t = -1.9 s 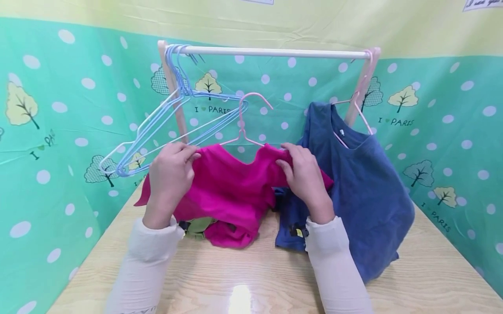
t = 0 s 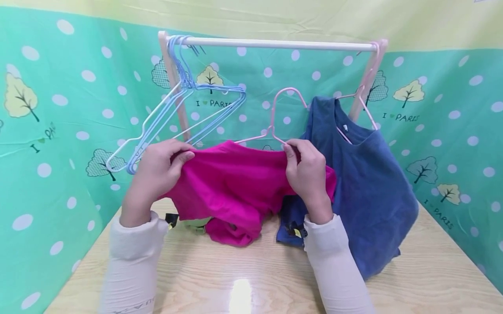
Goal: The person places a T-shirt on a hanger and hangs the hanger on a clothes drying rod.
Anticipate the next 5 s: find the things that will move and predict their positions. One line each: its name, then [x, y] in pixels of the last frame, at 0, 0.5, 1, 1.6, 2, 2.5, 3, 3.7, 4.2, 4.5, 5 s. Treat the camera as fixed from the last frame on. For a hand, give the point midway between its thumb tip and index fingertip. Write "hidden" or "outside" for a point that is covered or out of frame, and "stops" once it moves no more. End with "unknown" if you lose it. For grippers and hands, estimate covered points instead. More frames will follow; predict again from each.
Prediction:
magenta T-shirt: [237, 185] [237, 186] [239, 187] [239, 187] [243, 190] [246, 190] [245, 189] [244, 193] [242, 195] [241, 197] [239, 199]
pink wire hanger: [271, 133] [270, 135] [265, 135] [272, 135] [268, 136] [265, 137] [265, 137] [268, 139] [270, 142] [271, 144] [265, 145]
left hand: [190, 154] [196, 156] [205, 157] [198, 158] [219, 154] [221, 154] [221, 152] [223, 153] [226, 157] [227, 159] [224, 163]
right hand: [282, 144] [281, 144] [279, 145] [285, 144] [281, 145] [278, 147] [281, 143] [252, 154] [260, 146] [267, 144] [263, 146]

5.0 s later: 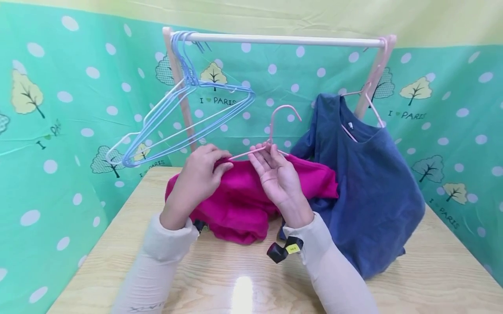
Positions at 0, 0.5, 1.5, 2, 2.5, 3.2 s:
magenta T-shirt: [244, 197] [236, 193] [248, 178] [250, 183] [260, 184] hidden
pink wire hanger: [270, 143] [253, 137] [261, 98] [278, 86] [282, 80] hidden
left hand: [228, 161] [182, 140] [141, 133] stops
right hand: [267, 144] [250, 136] [256, 97] [267, 90] [270, 83] unknown

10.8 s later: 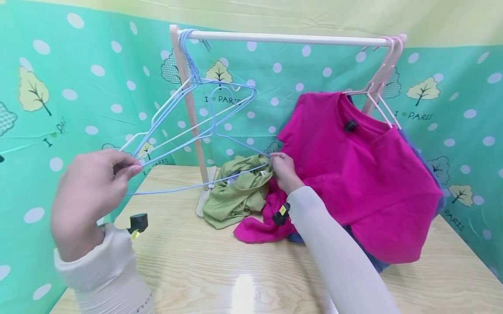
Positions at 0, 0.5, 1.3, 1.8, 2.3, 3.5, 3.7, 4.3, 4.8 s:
light blue wire hanger: [214, 135] [215, 135] [226, 130] [229, 129] [229, 130] [243, 127] [244, 127] [252, 130] [259, 129]
olive green T-shirt: [237, 190] [236, 190] [237, 188] [239, 188] [240, 188] [245, 186] stops
left hand: [135, 168] [141, 169] [160, 170] [159, 170] [154, 167] [164, 162] [168, 163] [179, 164] [188, 164]
right hand: [267, 161] [264, 158] [264, 146] [264, 143] [268, 141] [264, 133] [266, 135] [264, 133] [264, 129]

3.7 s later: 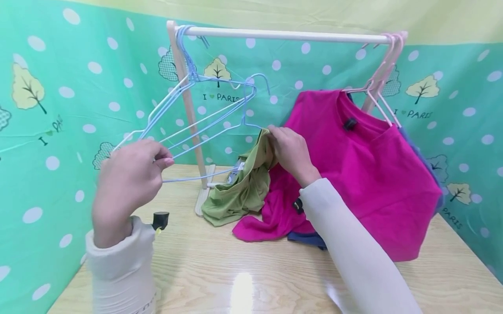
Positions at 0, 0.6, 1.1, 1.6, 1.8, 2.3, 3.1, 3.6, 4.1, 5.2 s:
light blue wire hanger: [243, 126] [251, 128] [258, 127] [259, 128] [263, 125] [269, 120] [274, 116] [279, 111] [282, 115] [285, 124]
olive green T-shirt: [244, 185] [245, 184] [246, 183] [245, 183] [246, 183] [247, 182] [250, 179] [250, 178] [243, 177] [228, 174]
left hand: [166, 162] [177, 163] [186, 163] [189, 164] [191, 156] [226, 177] [233, 177] [235, 187] [210, 175] [183, 149]
right hand: [265, 133] [263, 132] [262, 127] [262, 129] [264, 127] [271, 122] [276, 118] [280, 115] [284, 118] [290, 128]

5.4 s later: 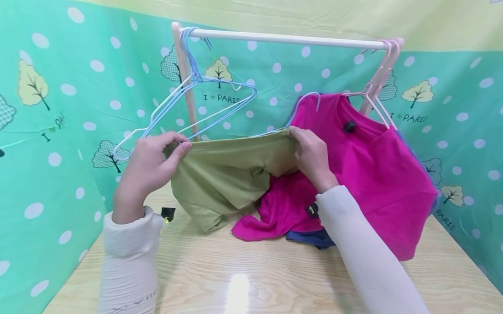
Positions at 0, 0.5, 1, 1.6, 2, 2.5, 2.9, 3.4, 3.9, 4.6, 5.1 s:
light blue wire hanger: [284, 127] [284, 130] [270, 134] [283, 123] [278, 123] [269, 127] [273, 129] [266, 129] [255, 133] [249, 132] [248, 133]
olive green T-shirt: [229, 174] [228, 179] [230, 187] [228, 173] [228, 174] [231, 177] [235, 180] [238, 181] stops
left hand: [186, 148] [194, 159] [213, 166] [186, 137] [186, 133] [197, 138] [202, 141] [209, 142] [211, 143] [205, 141] [205, 141]
right hand: [290, 132] [289, 135] [277, 139] [288, 128] [284, 128] [276, 132] [278, 135] [272, 134] [258, 137] [271, 142] [286, 148]

